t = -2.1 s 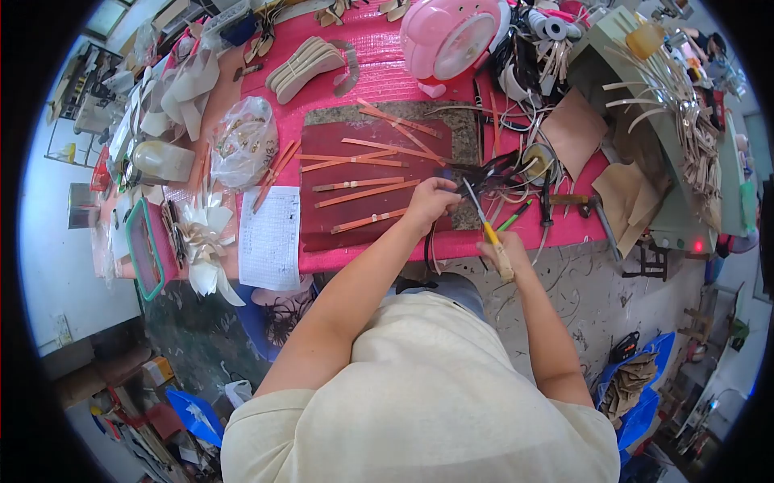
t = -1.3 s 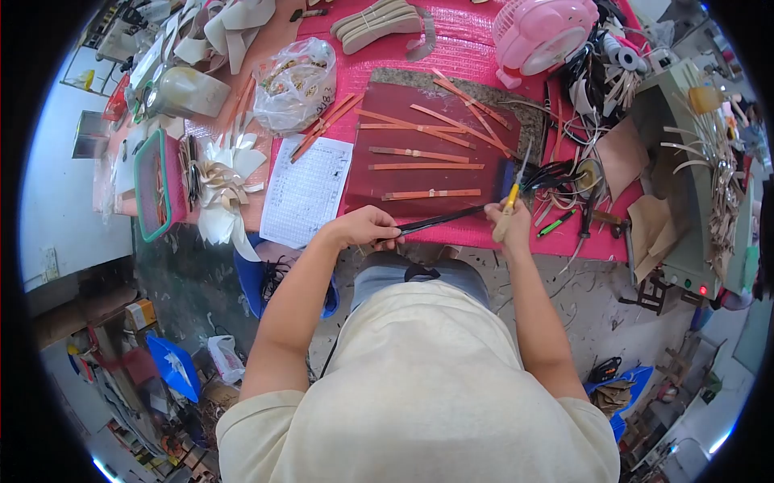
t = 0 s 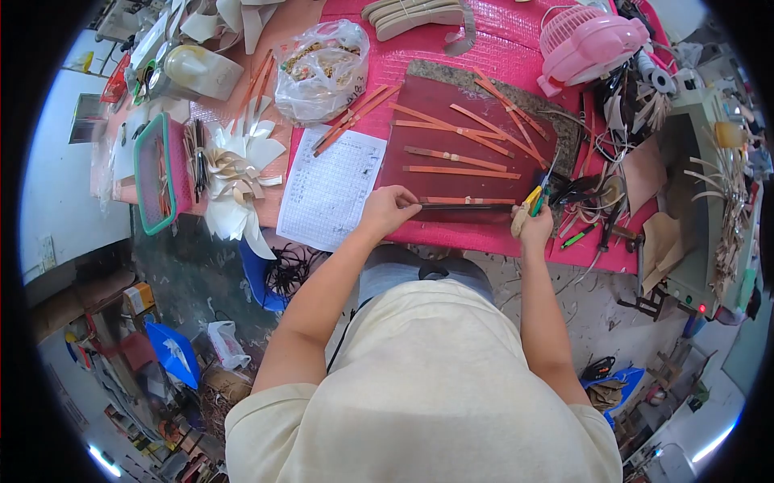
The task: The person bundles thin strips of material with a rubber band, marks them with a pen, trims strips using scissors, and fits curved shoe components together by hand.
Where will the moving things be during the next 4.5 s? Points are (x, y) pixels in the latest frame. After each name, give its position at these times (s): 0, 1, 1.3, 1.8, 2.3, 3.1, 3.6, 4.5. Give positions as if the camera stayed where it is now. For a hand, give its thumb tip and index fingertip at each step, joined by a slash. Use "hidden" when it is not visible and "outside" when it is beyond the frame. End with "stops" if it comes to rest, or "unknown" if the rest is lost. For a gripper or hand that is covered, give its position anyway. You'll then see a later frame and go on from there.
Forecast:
yellow and green scissors: (538, 193) (611, 249) (579, 248) (573, 242) (576, 250) (541, 192) (533, 186) (534, 186)
black strip with beige underside: (467, 208) (522, 221) (514, 228) (516, 226) (485, 278) (469, 211) (464, 205) (463, 206)
left hand: (416, 208)/(411, 203) (568, 188)/(565, 191) (567, 192)/(565, 197) (566, 200)/(563, 194) (506, 280)/(507, 271) (427, 221)/(423, 217) (417, 212)/(414, 208) (415, 207)/(411, 204)
right hand: (521, 205)/(530, 204) (613, 244)/(602, 246) (576, 246)/(562, 261) (562, 256)/(561, 259) (551, 264)/(559, 256) (519, 207)/(532, 202) stops

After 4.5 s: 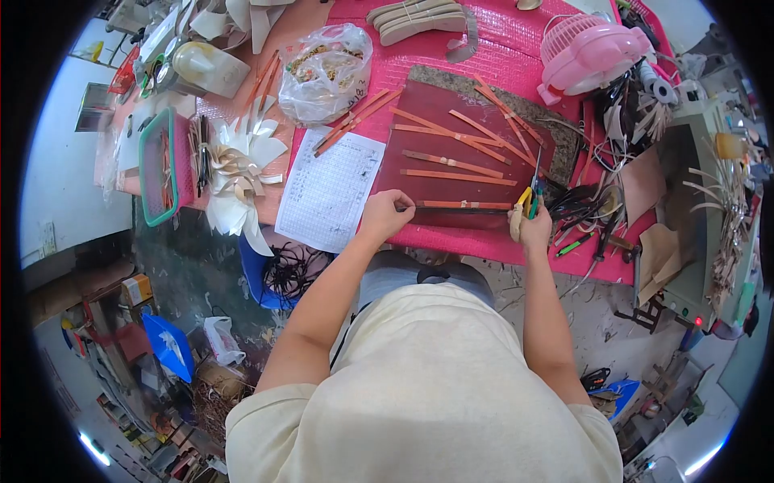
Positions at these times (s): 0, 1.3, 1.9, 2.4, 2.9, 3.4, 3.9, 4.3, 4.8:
yellow and green scissors: (531, 193) (580, 265) (574, 258) (600, 267) (605, 253) (627, 283) (610, 273) (614, 340) (561, 365)
black strip with beige underside: (460, 210) (507, 193) (486, 191) hidden hidden hidden (503, 256) (503, 256) hidden
short beige strip offcut: hidden hidden hidden (549, 220) (495, 244) (450, 325) (425, 321) (459, 306) hidden
left hand: (411, 210)/(407, 206) (574, 216)/(572, 220) (576, 218)/(574, 215) (549, 214)/(558, 215) (488, 235)/(508, 236) (455, 325)/(455, 327) (423, 325)/(426, 324) (455, 307)/(455, 307) (501, 296)/(498, 294)
right hand: (515, 211)/(524, 208) (576, 268)/(566, 278) (565, 273)/(570, 274) (592, 284)/(588, 278) (595, 268)/(595, 270) (616, 273)/(618, 282) (598, 270)/(601, 279) (603, 337)/(605, 342) (553, 361)/(553, 366)

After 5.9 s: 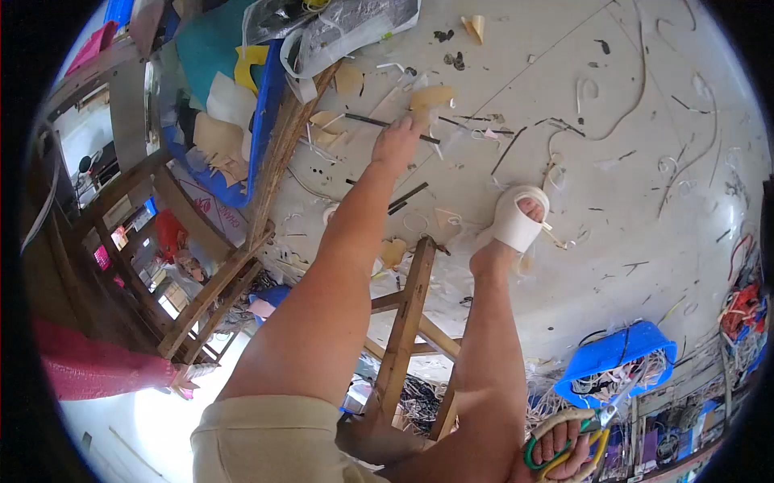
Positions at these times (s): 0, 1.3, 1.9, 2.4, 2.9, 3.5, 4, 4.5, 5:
yellow and green scissors: (589, 430) hidden hidden hidden hidden hidden (91, 396) (88, 387) (87, 384)
black strip with beige underside: (391, 127) hidden hidden hidden hidden (116, 447) (121, 402) stops

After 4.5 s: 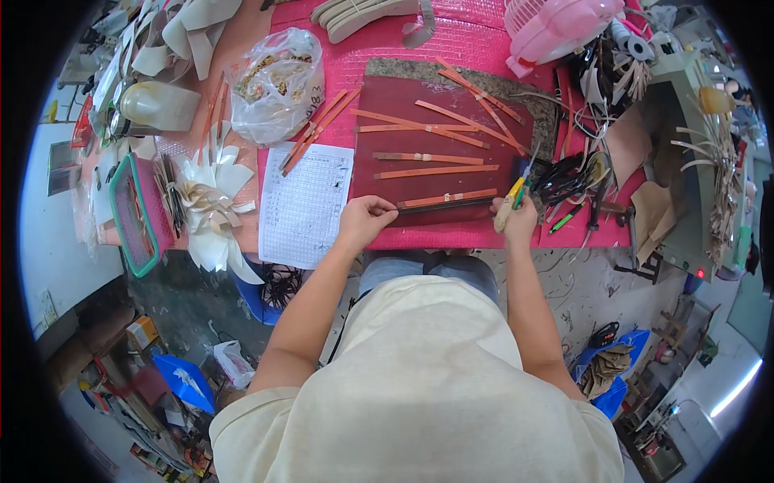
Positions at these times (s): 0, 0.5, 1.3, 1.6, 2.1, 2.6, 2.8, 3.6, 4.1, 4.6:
yellow and green scissors: (518, 187) (519, 186) (602, 216) (610, 224) (595, 365) (569, 375) (568, 369) (591, 275) (635, 207) (647, 198)
black strip with beige underside: (445, 206) (447, 206) (515, 241) (525, 241) (574, 214) (597, 318) (568, 334) hidden hidden hidden
bundle of black strips: (561, 179) (561, 179) (561, 179) (561, 179) (561, 179) (561, 179) (561, 179) (578, 161) (572, 154) (564, 151)
left hand: (392, 215)/(389, 211) (396, 215)/(392, 212) (439, 252)/(458, 249) (453, 243)/(469, 244) (545, 212)/(549, 211) (585, 306)/(587, 304) (565, 327)/(565, 321) (581, 187)/(580, 148) (584, 170)/(581, 159) (590, 175)/(584, 174)
right hand: (498, 197)/(504, 197) (498, 196)/(507, 194) (583, 230)/(590, 216) (592, 241)/(599, 228) (596, 351)/(597, 352) (573, 365)/(572, 366) (571, 360)/(570, 363) (592, 276)/(595, 277) (638, 217)/(644, 213) (641, 197)/(639, 195)

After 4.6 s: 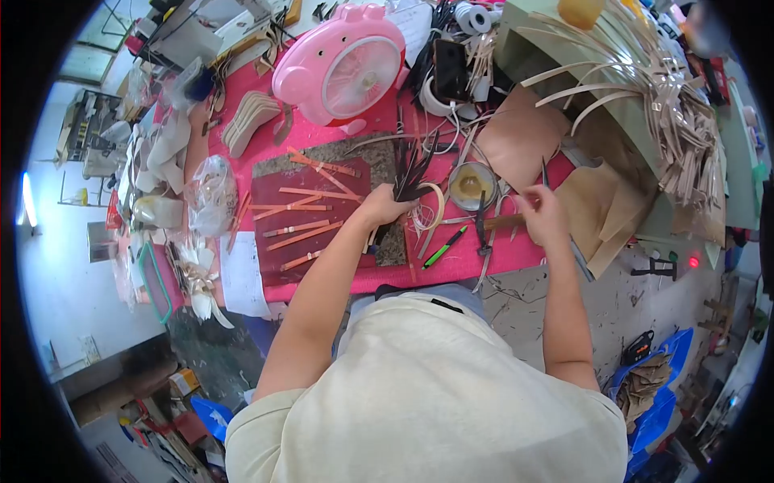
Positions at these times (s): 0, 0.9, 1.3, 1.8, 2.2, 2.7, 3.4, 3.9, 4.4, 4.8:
yellow and green scissors: (547, 199) (540, 225) stops
bundle of black strips: (400, 191) (359, 260) (348, 262) (336, 266) (313, 279) (314, 274) (305, 280) (319, 261) (295, 268) (267, 283)
pale rubber band: hidden hidden hidden hidden (416, 224) (400, 210) (347, 199) (307, 209) (335, 200) (317, 245)
left hand: (416, 207)/(412, 209) (382, 278)/(380, 266) (370, 276)/(369, 261) (351, 253)/(358, 247) (325, 270)/(330, 275) (336, 273)/(336, 268) (336, 280)/(337, 267) (344, 259)/(335, 249) (325, 262)/(321, 249) (292, 259)/(308, 253)
right hand: (515, 205)/(523, 201) (333, 189)/(326, 179) (331, 191)/(331, 190) (322, 198)/(329, 177) (420, 241)/(421, 231) (392, 199)/(386, 190) (339, 188)/(327, 174) (306, 253)/(301, 238) (333, 195)/(320, 171) (303, 232)/(296, 212)

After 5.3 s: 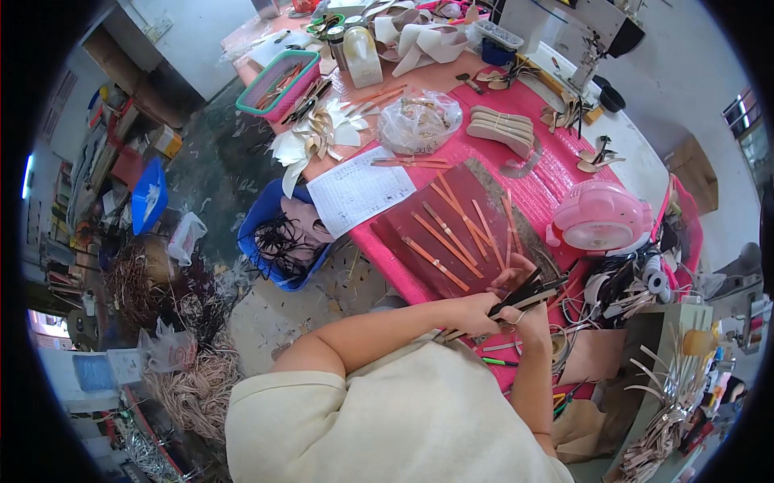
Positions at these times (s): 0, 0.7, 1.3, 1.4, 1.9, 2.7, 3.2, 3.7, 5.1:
bundle of black strips: (505, 305) (475, 305) (462, 314) (423, 300) (426, 314) (530, 175) stops
pale rubber band: (527, 308) (515, 312) (496, 320) (477, 331) (458, 297) hidden hidden hidden (532, 160)
stack of curved beige shoe pieces: (319, 130) (319, 130) (319, 130) (319, 130) (319, 130) (322, 125) (317, 117) (327, 108) (497, 225)
left hand: (499, 331)/(500, 325) (467, 311)/(471, 303) (449, 313)/(456, 306) (448, 312)/(452, 306) (465, 297)/(467, 308) (313, 131)/(305, 138) (311, 117)/(310, 119) (298, 110)/(316, 124) (439, 238)/(446, 206)
right hand: (504, 312)/(519, 256) (502, 328)/(523, 256) (481, 340)/(515, 273) (456, 349)/(475, 295) (478, 310)/(473, 290) (507, 166)/(520, 164) (314, 108)/(333, 111) (317, 95)/(318, 100) (493, 246)/(491, 237)

